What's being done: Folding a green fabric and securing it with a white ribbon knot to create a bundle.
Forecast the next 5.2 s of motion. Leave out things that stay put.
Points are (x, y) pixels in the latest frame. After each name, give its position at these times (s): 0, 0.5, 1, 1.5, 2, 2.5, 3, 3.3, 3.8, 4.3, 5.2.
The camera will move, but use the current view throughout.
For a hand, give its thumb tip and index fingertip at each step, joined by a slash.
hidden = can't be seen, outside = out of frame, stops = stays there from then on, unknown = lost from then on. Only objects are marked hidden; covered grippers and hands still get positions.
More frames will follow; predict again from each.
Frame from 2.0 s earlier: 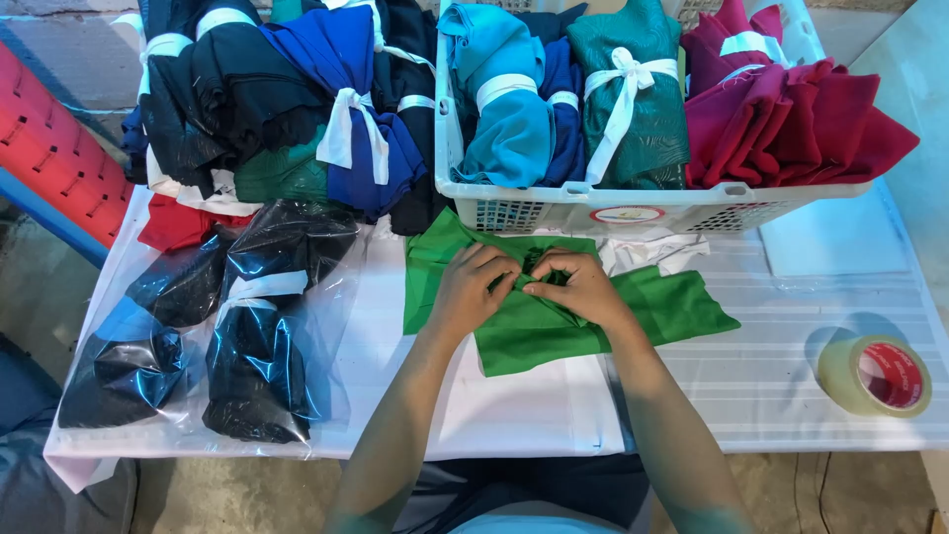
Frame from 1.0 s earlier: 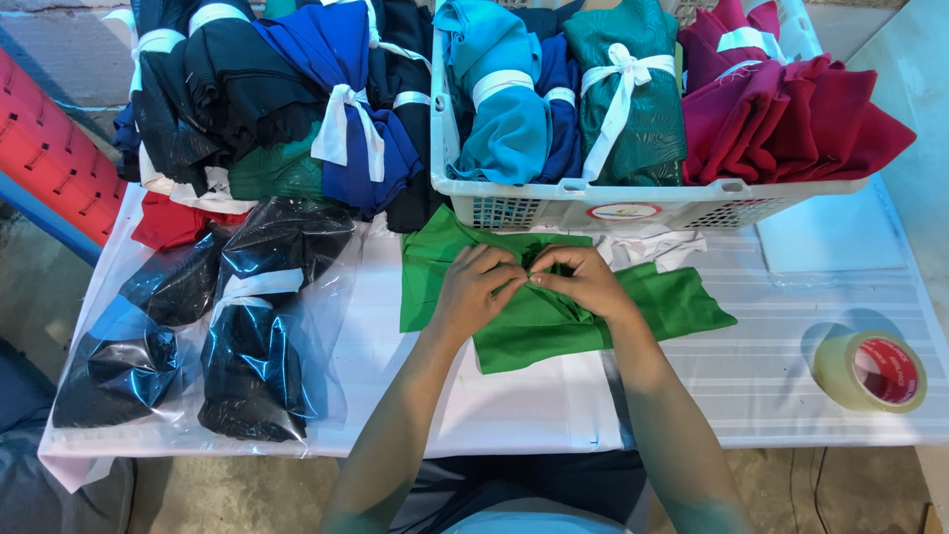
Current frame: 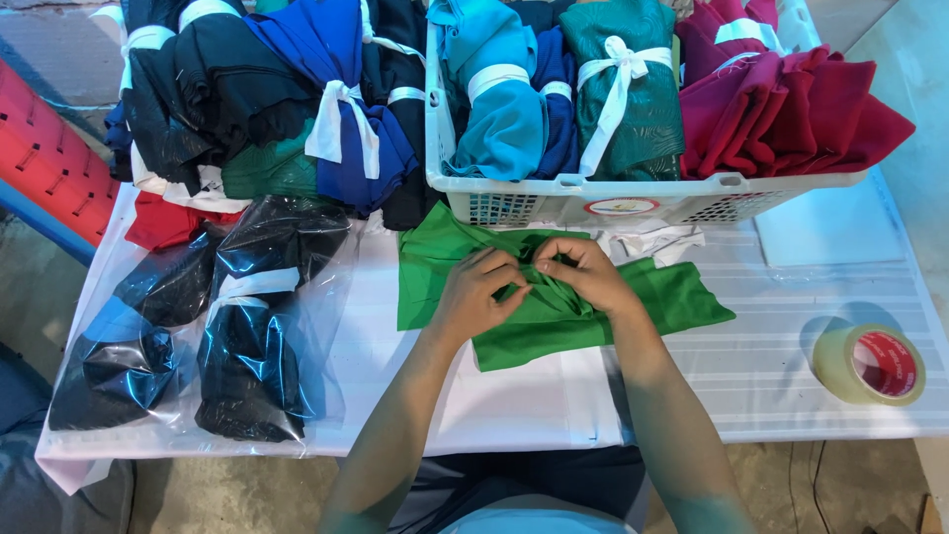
green fabric: (537, 297) (514, 287) (516, 279) (511, 282) (503, 281) (492, 277) (501, 278) (493, 276) (497, 273) (497, 272) (508, 268)
left hand: (532, 286)/(524, 286) (468, 263)/(472, 246) (480, 269)/(469, 257) (485, 269)/(485, 265) (470, 279)/(470, 262) (454, 230)/(458, 232) (466, 273)/(465, 247) (398, 218)/(399, 208) (458, 245)/(459, 245) (428, 242)/(433, 225) (483, 266)/(485, 272)
right hand: (534, 266)/(536, 267) (542, 252)/(542, 257) (554, 239)/(553, 232) (536, 262)/(523, 265) (519, 275)/(515, 272) (507, 298)/(515, 277) (529, 259)/(526, 272) (531, 254)/(526, 269) (528, 257)/(526, 272) (530, 256)/(529, 271) (544, 251)/(523, 259)

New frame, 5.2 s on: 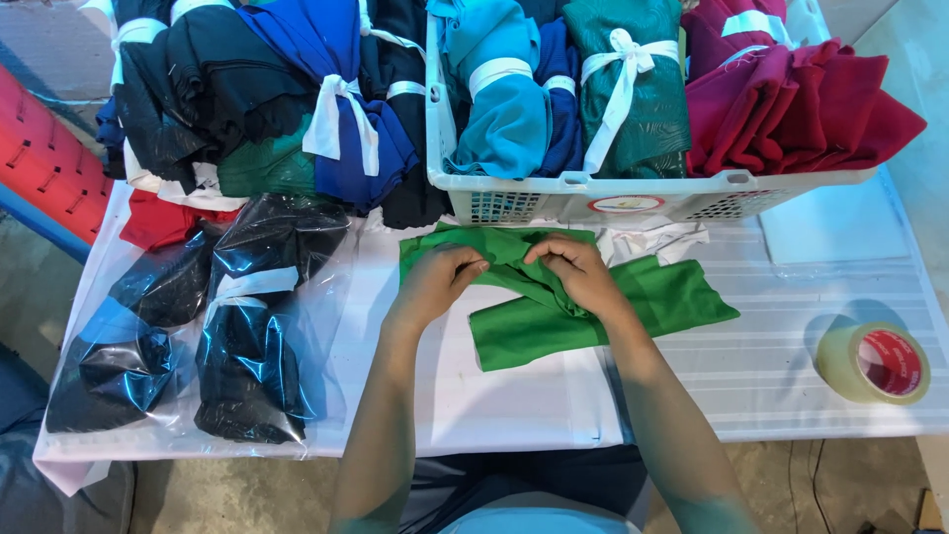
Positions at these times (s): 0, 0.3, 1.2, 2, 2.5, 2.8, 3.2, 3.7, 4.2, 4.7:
green fabric: (510, 267) (510, 262) (510, 270) (528, 271) (520, 270) (536, 288) (545, 286) (538, 295) (568, 282) (538, 283)
left hand: (484, 264)/(487, 270) (498, 255)/(491, 264) (482, 269)/(490, 261) (498, 300)/(493, 278) (474, 236)/(469, 240) (526, 291)/(523, 239) (532, 300)/(513, 277) (533, 269)/(527, 230) (486, 286)/(484, 257) (433, 252)/(443, 237)
right hand: (547, 249)/(525, 258) (517, 280)/(516, 275) (527, 260)/(523, 273) (562, 230)/(552, 220) (542, 250)/(532, 245) (551, 246)/(534, 216) (581, 231)/(587, 237) (544, 268)/(549, 257) (643, 222)/(678, 213) (642, 249)/(651, 219)

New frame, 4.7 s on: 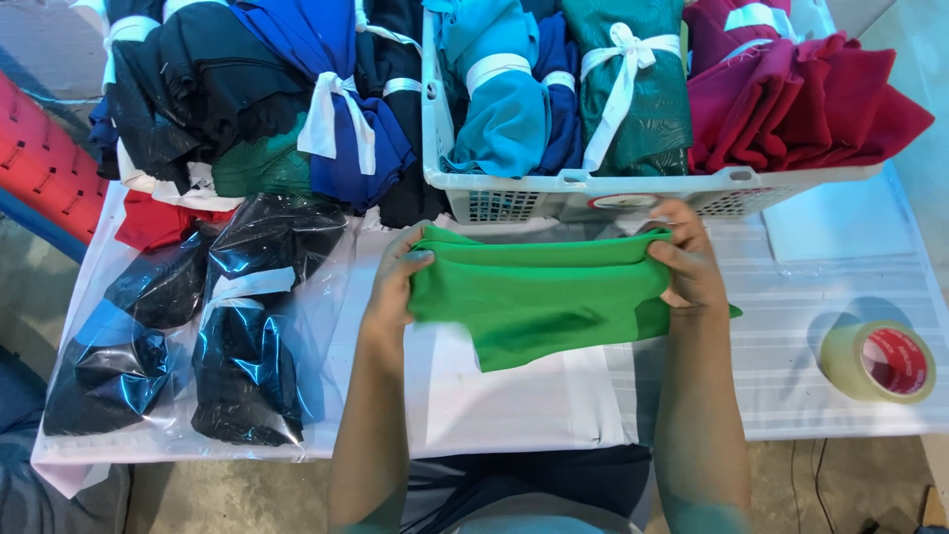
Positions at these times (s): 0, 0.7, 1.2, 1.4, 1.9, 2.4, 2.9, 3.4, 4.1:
green fabric: (540, 282) (525, 294) (518, 287) (504, 288) (507, 291) (522, 290) (527, 280) (528, 300) (576, 302)
left hand: (433, 251)/(443, 235) (440, 255)/(439, 249) (413, 225)/(413, 217) (402, 231)/(397, 219) (481, 261)/(477, 226) (487, 272)/(478, 256) (460, 257)/(460, 241) (472, 286)/(467, 253) (505, 297)/(508, 273)
right hand: (645, 247)/(655, 216) (601, 252)/(603, 241) (590, 255)/(598, 254) (586, 261)/(594, 251) (581, 260)/(589, 246) (597, 258)/(599, 243) (610, 246)/(615, 234) (585, 270)/(585, 256) (635, 250)/(634, 233)

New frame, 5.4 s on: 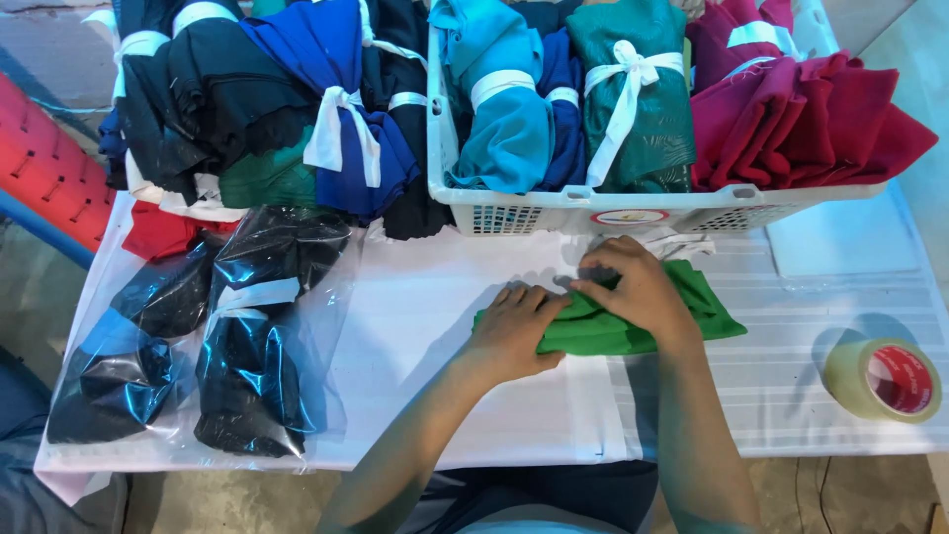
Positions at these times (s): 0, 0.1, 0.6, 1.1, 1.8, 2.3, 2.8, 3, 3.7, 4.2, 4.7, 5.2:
green fabric: (601, 323) (592, 325) (515, 309) (520, 301) (527, 305) (517, 293) (507, 306) (513, 308) (502, 310) stops
white ribbon: (679, 246) (679, 246) (679, 246) (679, 246) (679, 246) (679, 246) (679, 246) (554, 312) (515, 255) (503, 258) (507, 255) (508, 263)
left hand: (564, 355)/(568, 300) (557, 347)/(548, 304) (479, 322)/(487, 285) (457, 314)/(463, 278) (505, 306)/(493, 277) (467, 327)/(479, 291) (459, 334)/(451, 291) (528, 326)/(531, 282) (403, 232)/(400, 250) (353, 233)/(352, 259) (358, 224)/(348, 249) (348, 237)/(349, 249)
right hand: (578, 285)/(582, 272) (555, 287)/(562, 270) (558, 324)/(553, 287) (589, 309)/(578, 267) (556, 303)/(549, 263) (576, 302)/(566, 281) (583, 325)/(571, 268) (582, 321)/(574, 289) (608, 259)/(614, 276) (624, 258)/(631, 274) (631, 245)/(641, 266) (657, 252)/(657, 275)

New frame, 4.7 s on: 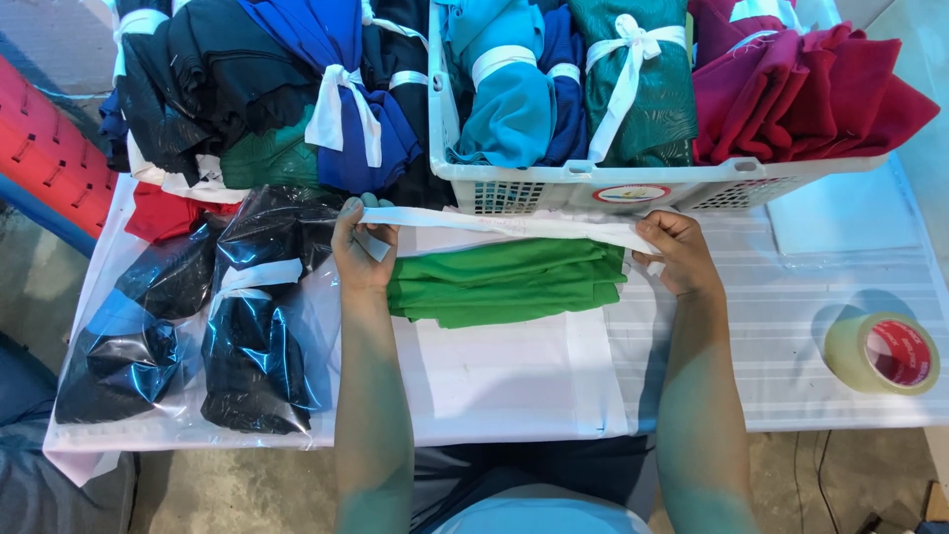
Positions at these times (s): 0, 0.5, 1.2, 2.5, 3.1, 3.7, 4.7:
white ribbon: (510, 225) (509, 232) (524, 285) (541, 293) (570, 269) (551, 242) (547, 312)
left hand: (362, 201)/(352, 226) (352, 214)/(352, 226) (532, 256)/(537, 240) (521, 254)/(519, 245) (565, 301)/(558, 297) (457, 242)/(465, 233) (434, 323)/(430, 308)
right hand: (633, 221)/(643, 242) (658, 226)/(659, 249) (555, 285)/(556, 275) (577, 241)/(573, 232) (595, 231)/(581, 217) (691, 223)/(685, 202) (694, 246)/(685, 250)

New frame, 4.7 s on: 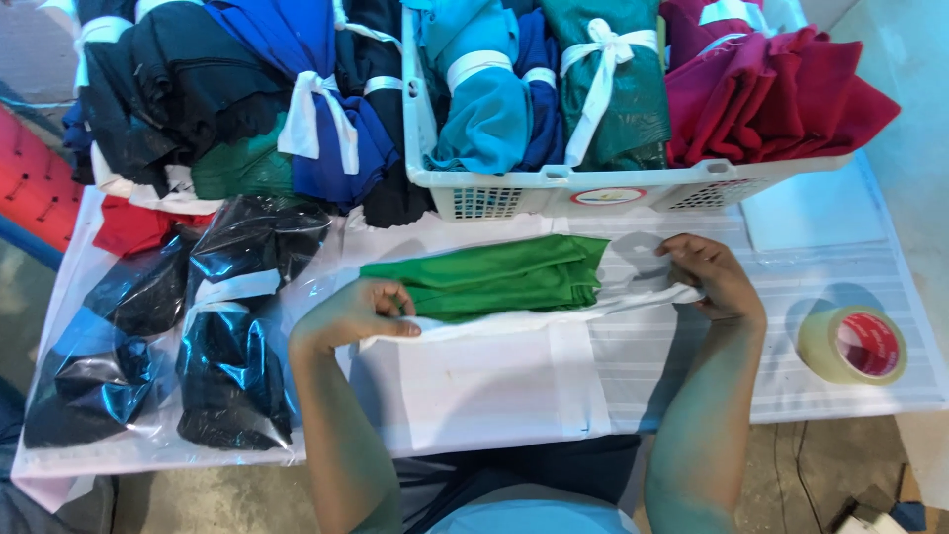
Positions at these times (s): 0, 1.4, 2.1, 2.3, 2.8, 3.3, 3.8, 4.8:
green fabric: (489, 277) (509, 284) (538, 336) (538, 336) (538, 336) (550, 330) stops
white ribbon: (531, 317) (525, 324) (589, 320) (583, 308) (566, 263) (575, 261) (584, 263) (572, 273)
left hand: (419, 332)/(415, 317) (502, 324)/(507, 249) (422, 346)/(417, 312) (406, 326)/(405, 322) (412, 263)/(415, 247) (507, 250)/(487, 242) (489, 262)/(479, 255) (509, 278)/(475, 279)
right hand: (673, 249)/(664, 252) (537, 298)/(520, 247) (625, 318)/(633, 302) (632, 284)/(632, 286) (624, 247)/(624, 243) (617, 251)/(616, 248) (630, 255)/(630, 259) (583, 280)/(572, 264)

